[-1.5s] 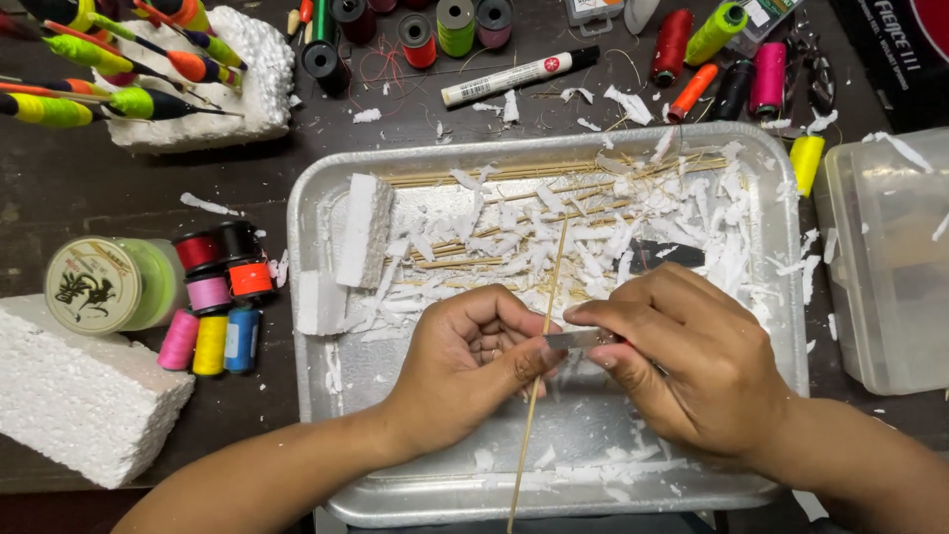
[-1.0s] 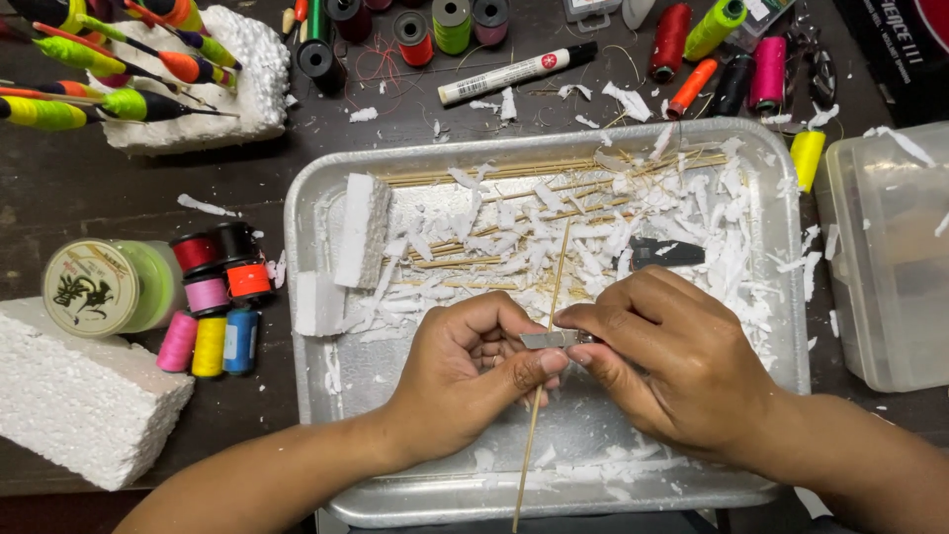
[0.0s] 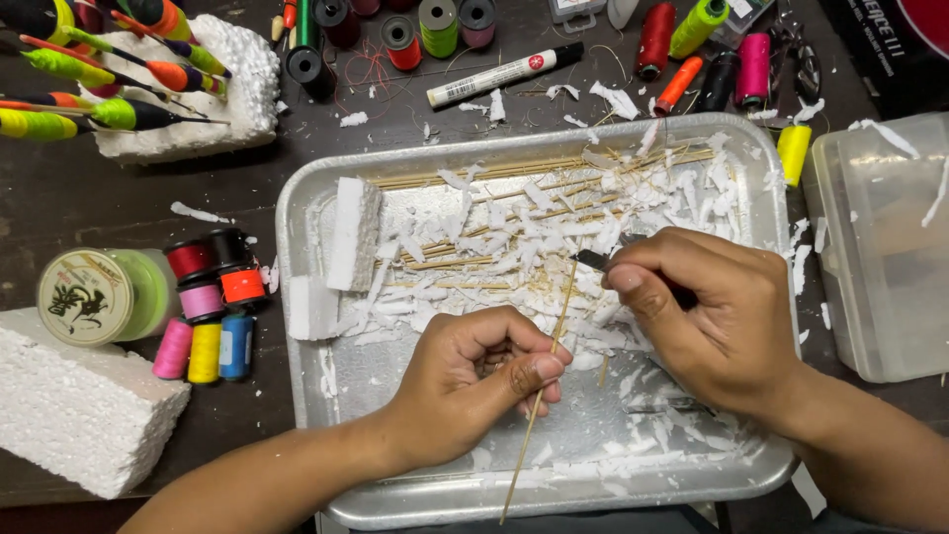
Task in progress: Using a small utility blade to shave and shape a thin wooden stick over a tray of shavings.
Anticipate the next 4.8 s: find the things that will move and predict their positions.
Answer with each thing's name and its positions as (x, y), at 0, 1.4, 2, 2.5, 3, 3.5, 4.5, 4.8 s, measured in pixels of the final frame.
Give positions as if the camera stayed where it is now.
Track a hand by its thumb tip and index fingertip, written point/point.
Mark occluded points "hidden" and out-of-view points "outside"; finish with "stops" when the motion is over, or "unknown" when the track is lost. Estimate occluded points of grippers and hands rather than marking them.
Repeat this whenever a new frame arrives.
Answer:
thin wooden stick: (540, 392) (534, 383) (535, 381) (535, 383) (534, 375) stops
small utility knife with red handle: (611, 267) (579, 327) (576, 328) (582, 322) (571, 335) (573, 333) (618, 279) (568, 326)
left hand: (556, 365)/(559, 368) (551, 360)/(553, 368) (544, 350)/(555, 370) (545, 352)/(560, 373) (542, 346)/(556, 372) (541, 343)/(554, 369) (535, 333)/(552, 345) (540, 341)/(550, 351)
right hand: (615, 274)/(610, 284) (587, 327)/(592, 345) (583, 328)/(588, 346) (592, 322)/(595, 337) (577, 335)/(578, 350) (581, 338)/(584, 349) (643, 290)/(630, 273) (574, 338)/(581, 317)

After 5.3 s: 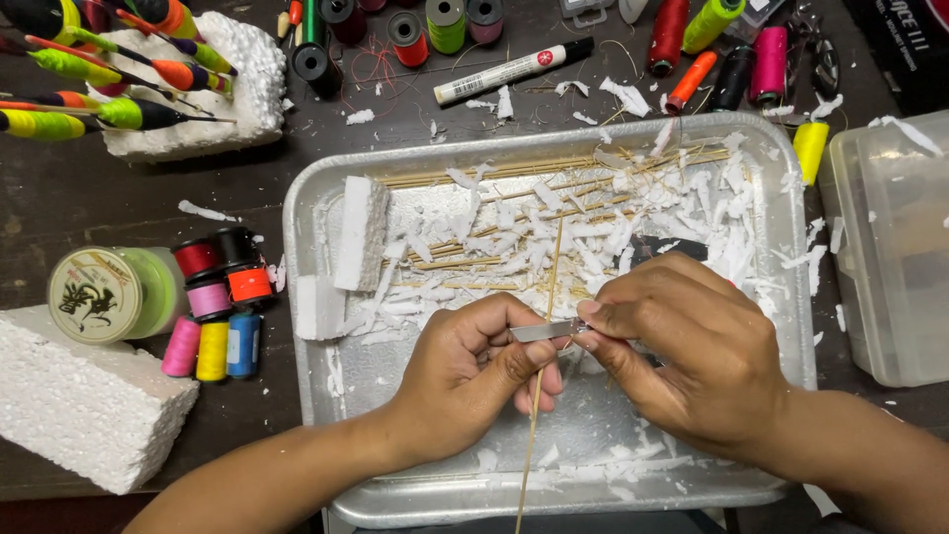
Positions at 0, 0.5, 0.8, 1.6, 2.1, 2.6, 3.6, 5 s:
small utility knife with red handle: (578, 326) (581, 331) (582, 330) (594, 309) (582, 327) (587, 318) (611, 303) (609, 304)
right hand: (581, 335)/(596, 321) (585, 342)/(595, 327) (585, 340)/(603, 330) (593, 318)/(616, 313) (584, 338)/(601, 320) (589, 325)/(607, 315) (611, 302)/(611, 310) (607, 304)/(610, 313)

